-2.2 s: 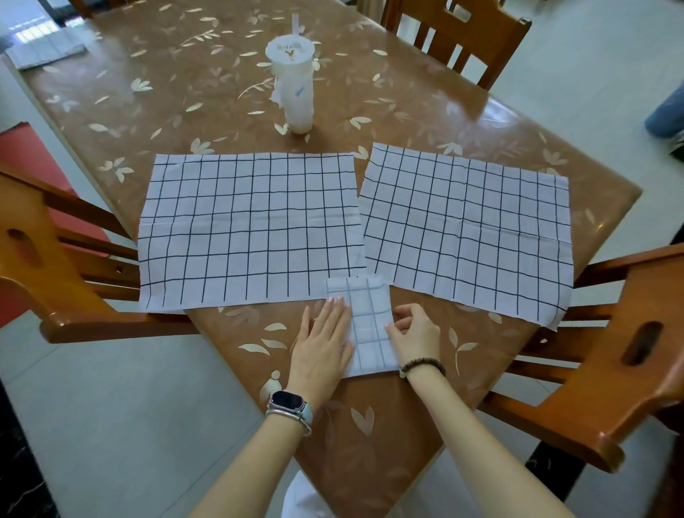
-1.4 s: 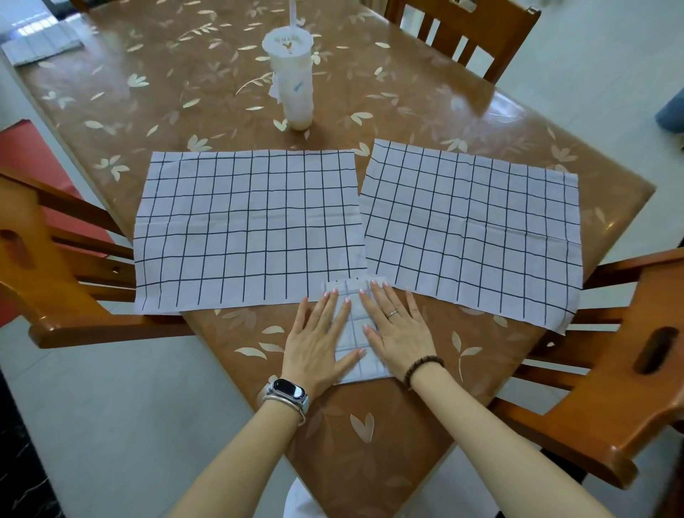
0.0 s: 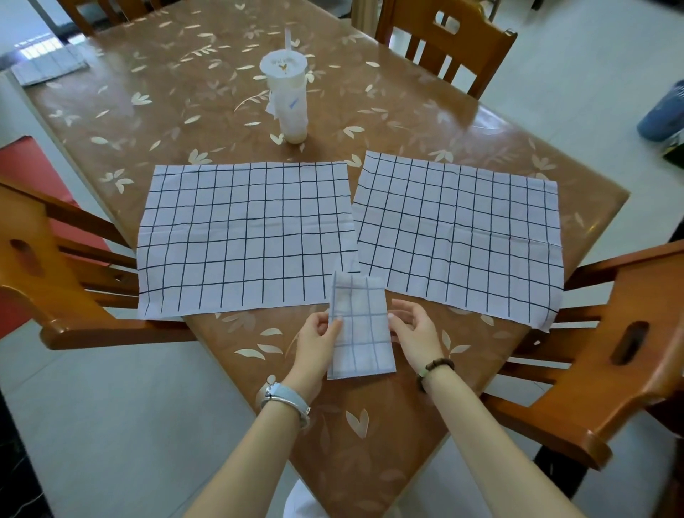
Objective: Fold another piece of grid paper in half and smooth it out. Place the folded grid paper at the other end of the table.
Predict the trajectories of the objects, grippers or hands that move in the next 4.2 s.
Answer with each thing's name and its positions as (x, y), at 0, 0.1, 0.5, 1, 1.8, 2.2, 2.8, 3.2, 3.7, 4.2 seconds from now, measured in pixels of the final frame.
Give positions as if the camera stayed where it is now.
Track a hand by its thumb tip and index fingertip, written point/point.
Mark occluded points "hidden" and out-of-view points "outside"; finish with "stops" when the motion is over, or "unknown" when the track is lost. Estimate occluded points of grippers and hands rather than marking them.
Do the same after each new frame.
white grid paper: (360, 326) (361, 323) (362, 321) (341, 340) (220, 444) outside outside outside outside outside
left hand: (337, 316)/(337, 317) (338, 313)/(338, 315) (334, 313)/(337, 310) (303, 337)/(312, 330) (172, 457)/(182, 442) outside outside outside outside outside
right hand: (390, 314)/(392, 302) (391, 311)/(396, 300) (382, 311)/(374, 310) (366, 330)/(360, 322) (250, 425)/(242, 410) (121, 504)/(116, 486) outside outside outside outside

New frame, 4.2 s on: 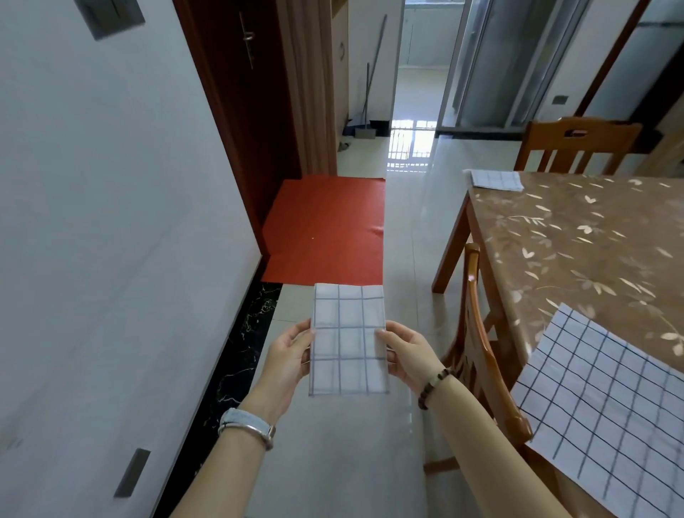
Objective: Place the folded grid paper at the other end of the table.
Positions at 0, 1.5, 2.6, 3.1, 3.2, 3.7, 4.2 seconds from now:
white grid paper: (349, 337) (358, 202) (435, 170) (455, 162) (460, 164) (490, 181) (502, 197)
left hand: (316, 330)/(320, 323) (340, 190)/(345, 190) (424, 158)/(427, 160) (449, 146)/(450, 148) (455, 147)/(457, 149) (485, 167)/(488, 166) (497, 183)/(499, 184)
right hand: (375, 333)/(367, 330) (373, 197)/(370, 195) (448, 169)/(447, 165) (465, 164)/(468, 162) (470, 168)/(474, 167) (501, 186)/(505, 184) (512, 203)/(518, 205)

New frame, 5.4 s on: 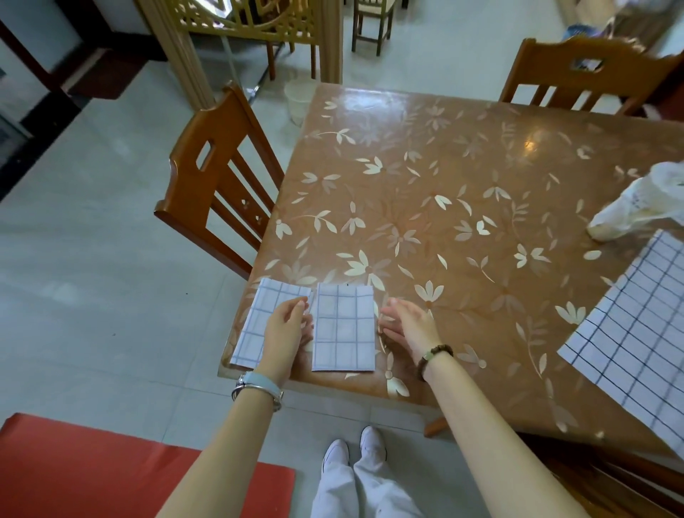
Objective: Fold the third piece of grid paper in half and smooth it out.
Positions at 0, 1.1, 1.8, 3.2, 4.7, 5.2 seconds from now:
white grid paper: (639, 336) (639, 336) (639, 336) (639, 336) (664, 351) (673, 354)
left hand: (300, 303)/(308, 300) (464, 283)/(485, 289) outside outside (665, 470)/outside outside
right hand: (391, 301)/(386, 304) outside/(667, 362) outside outside outside outside

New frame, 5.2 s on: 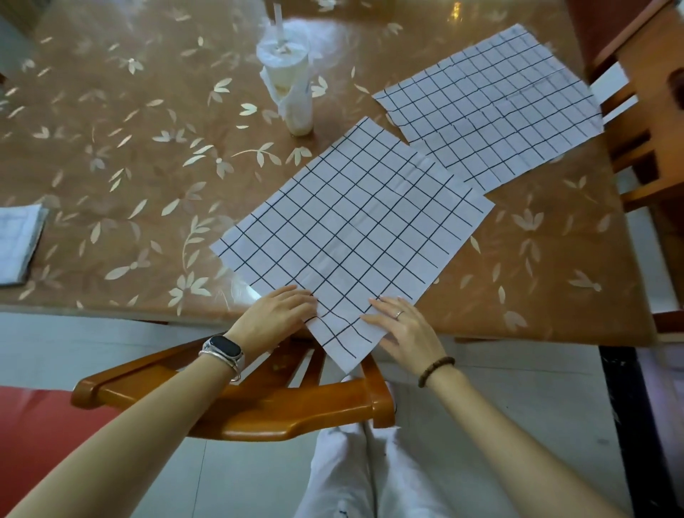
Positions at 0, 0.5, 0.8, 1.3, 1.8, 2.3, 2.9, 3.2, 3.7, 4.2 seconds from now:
white grid paper: (354, 235) (388, 221) (415, 234) (448, 241) (487, 236) (492, 226) (470, 223) (465, 226) (461, 224) (468, 221)
left hand: (303, 321)/(315, 308) (325, 285)/(319, 276) (337, 281)/(328, 261) (380, 255)/(359, 259) (440, 248)/(429, 248) (429, 209)/(428, 227) (403, 178)/(396, 197) (395, 185)/(396, 196) (395, 175)/(392, 184) (422, 175)/(420, 162)
right hand: (385, 334)/(366, 316) (429, 292)/(439, 307) (494, 286)/(495, 288) (562, 267)/(557, 266) (632, 239)/(615, 244) (621, 205)/(624, 218) (576, 179)/(574, 193) (565, 176)/(564, 183) (557, 173)/(560, 179) (558, 160)/(560, 150)

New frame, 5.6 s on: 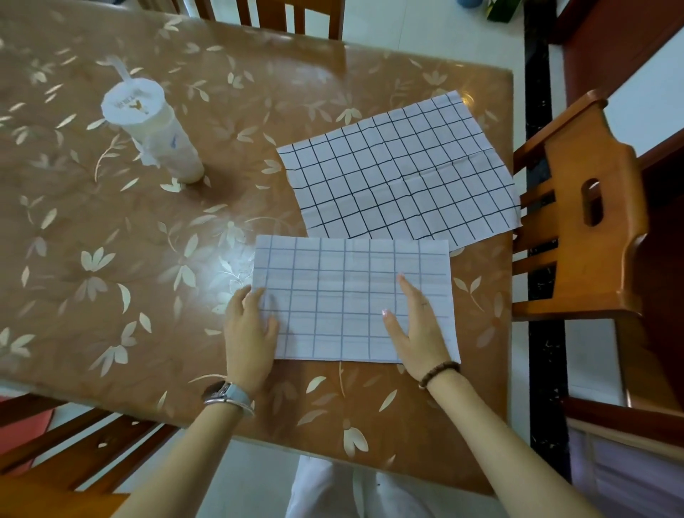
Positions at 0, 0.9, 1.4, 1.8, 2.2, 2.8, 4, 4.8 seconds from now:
white grid paper: (354, 298) (351, 300) (368, 298) (393, 288) (407, 303) stops
left hand: (270, 315)/(258, 289) (264, 342)/(255, 344) (303, 329)/(299, 329) (389, 330)/(388, 328) (433, 351)/(431, 341) (382, 312)/(374, 279) (384, 286)/(372, 248) (368, 330)/(369, 294)
right hand: (385, 307)/(398, 276) (347, 318)/(350, 301) (359, 305)/(356, 298) (414, 278)/(381, 298) (441, 297)/(444, 314) (436, 290)/(447, 283) (410, 288)/(419, 255) (453, 309)/(454, 290)

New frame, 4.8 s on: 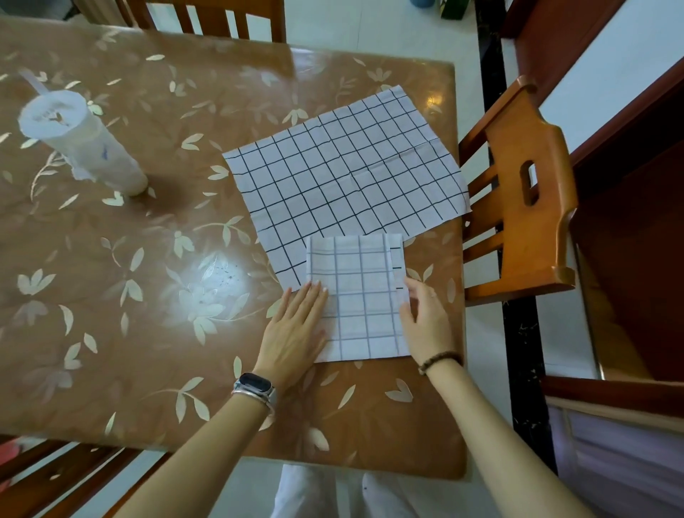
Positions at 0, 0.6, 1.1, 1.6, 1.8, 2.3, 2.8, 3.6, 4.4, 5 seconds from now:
white grid paper: (357, 297) (356, 296) (359, 296) (359, 295) (357, 304) (354, 291) (352, 282) stops
left hand: (323, 327)/(322, 291) (317, 371)/(338, 344) (326, 377)/(332, 341) (323, 339)/(328, 330) (329, 349)/(331, 341) (314, 320)/(315, 318) (302, 289)/(302, 299) (326, 291)/(326, 266) (339, 294)/(318, 260) (322, 281)/(315, 254)
right hand: (404, 298)/(404, 279) (407, 338)/(418, 319) (401, 333)/(419, 319) (439, 325)/(416, 294) (405, 337)/(396, 315) (404, 301)/(403, 297) (396, 277)/(402, 284) (397, 273)/(406, 273) (353, 285)/(361, 250) (373, 272)/(379, 242)

